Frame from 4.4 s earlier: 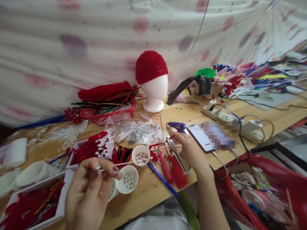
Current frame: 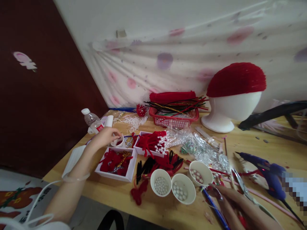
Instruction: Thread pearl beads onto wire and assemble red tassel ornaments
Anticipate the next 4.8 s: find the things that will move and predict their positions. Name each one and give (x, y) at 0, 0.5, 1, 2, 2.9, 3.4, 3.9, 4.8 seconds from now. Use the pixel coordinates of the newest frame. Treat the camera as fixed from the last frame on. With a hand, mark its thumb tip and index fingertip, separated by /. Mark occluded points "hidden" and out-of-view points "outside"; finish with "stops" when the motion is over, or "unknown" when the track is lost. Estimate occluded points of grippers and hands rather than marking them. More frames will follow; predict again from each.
thin white wire: hidden (188, 192) (193, 183) (194, 188) (193, 195) (193, 191) stops
left hand: (122, 137)/(121, 138) (181, 175)/(180, 176) (192, 176)/(189, 175) (195, 185)/(195, 185) (192, 189)/(194, 188) (191, 185)/(193, 190) (192, 187)/(195, 191) (190, 187)/(189, 191)

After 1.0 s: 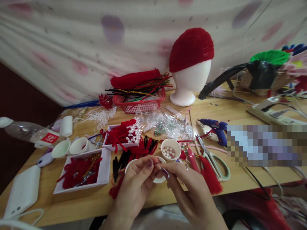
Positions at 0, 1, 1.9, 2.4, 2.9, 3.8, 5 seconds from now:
thin white wire: (159, 167) (162, 170) (161, 177) (161, 173) (162, 174) (161, 172) (162, 170)
left hand: (156, 162)/(156, 160) (161, 168)/(162, 167) (160, 172)/(162, 169) (158, 169)/(160, 173) (160, 170)/(162, 173) (158, 171)/(158, 174) (157, 166)/(151, 167)
right hand: (168, 174)/(156, 170) (169, 176)/(163, 185) (168, 179)/(159, 180) (167, 179)/(159, 177) (168, 179)/(159, 178) (170, 174)/(164, 178) (204, 146)/(205, 148)

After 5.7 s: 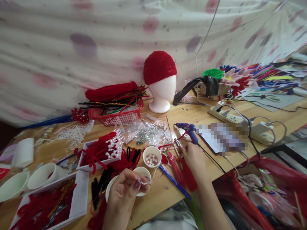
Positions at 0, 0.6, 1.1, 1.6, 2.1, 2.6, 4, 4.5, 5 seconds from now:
thin white wire: (145, 183) (146, 181) (144, 178) (144, 178) (139, 182) (141, 180) (142, 181) (141, 182) (143, 184)
long thin white wire: hidden hidden (190, 153) (191, 171) (181, 203) (175, 201) (176, 203) (178, 199) (181, 193)
left hand: (141, 179)/(136, 182) (142, 178)/(139, 181) (139, 175)/(137, 176) (142, 176)/(138, 176) (133, 184)/(131, 182) (136, 184)/(133, 184) (139, 186)/(136, 184) (140, 188)/(137, 187) (142, 186)/(140, 188)
right hand: (183, 147)/(184, 151) (182, 146)/(183, 153) (192, 147)/(192, 150) (194, 164)/(182, 173) (165, 200)/(149, 197) (159, 197)/(143, 197) (159, 200)/(143, 199) (157, 193)/(146, 195) (162, 187)/(149, 194)

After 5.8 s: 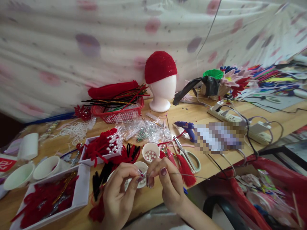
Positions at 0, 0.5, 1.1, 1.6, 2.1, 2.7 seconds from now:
thin white wire: (143, 174) (147, 178) (147, 176) (146, 174) (120, 164) hidden
long thin white wire: (177, 174) (174, 168) (163, 172) (155, 174) (150, 156) hidden
left hand: (136, 174)/(138, 178) (144, 177)/(143, 184) (144, 174)/(151, 176) (144, 172)/(144, 175) (122, 162)/(117, 165) (147, 174)/(148, 180)
right hand: (161, 169)/(150, 180) (167, 162)/(159, 182) (153, 169)/(154, 181) (159, 171)/(157, 176) (179, 151)/(175, 151) (157, 169)/(153, 168)

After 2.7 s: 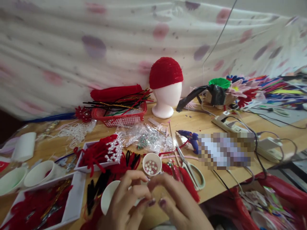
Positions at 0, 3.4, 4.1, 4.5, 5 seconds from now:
long thin white wire: hidden (184, 185) (159, 198) (143, 195) (142, 190)
small red ornament piece: hidden (48, 192) (136, 186) (135, 169) hidden
left hand: (147, 196)/(148, 202) (42, 192)/(44, 190) (138, 188)/(136, 177) (137, 183)/(136, 165) (138, 185)/(137, 163)
right hand: (159, 190)/(154, 186) (207, 170)/(210, 166) (160, 203)/(158, 209) (145, 202)/(138, 202) (146, 196)/(140, 199)

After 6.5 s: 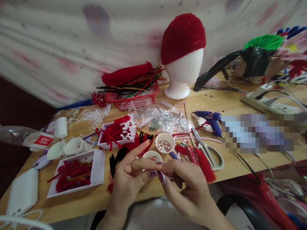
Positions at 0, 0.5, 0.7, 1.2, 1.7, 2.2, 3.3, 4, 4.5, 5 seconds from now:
long thin white wire: (159, 172) (157, 179) (158, 180) (157, 177) (157, 174) (160, 176) (158, 177) (155, 178) (156, 174) (156, 175)
left hand: (157, 169)/(149, 143) (154, 173)/(139, 146) (153, 176)/(137, 148) (152, 173)/(139, 152) (153, 171)/(158, 165) (155, 171)/(155, 177) (150, 174)/(152, 179) (144, 172)/(147, 177) (151, 174)/(159, 172) (146, 174)/(157, 171)
right hand: (163, 175)/(163, 185) (162, 181)/(162, 190) (162, 183)/(163, 192) (163, 182)/(157, 187) (163, 177)/(155, 181) (166, 178)/(157, 179) (166, 179)/(156, 183) (166, 181)/(156, 185) (167, 178)/(158, 183) (165, 179)/(167, 192)

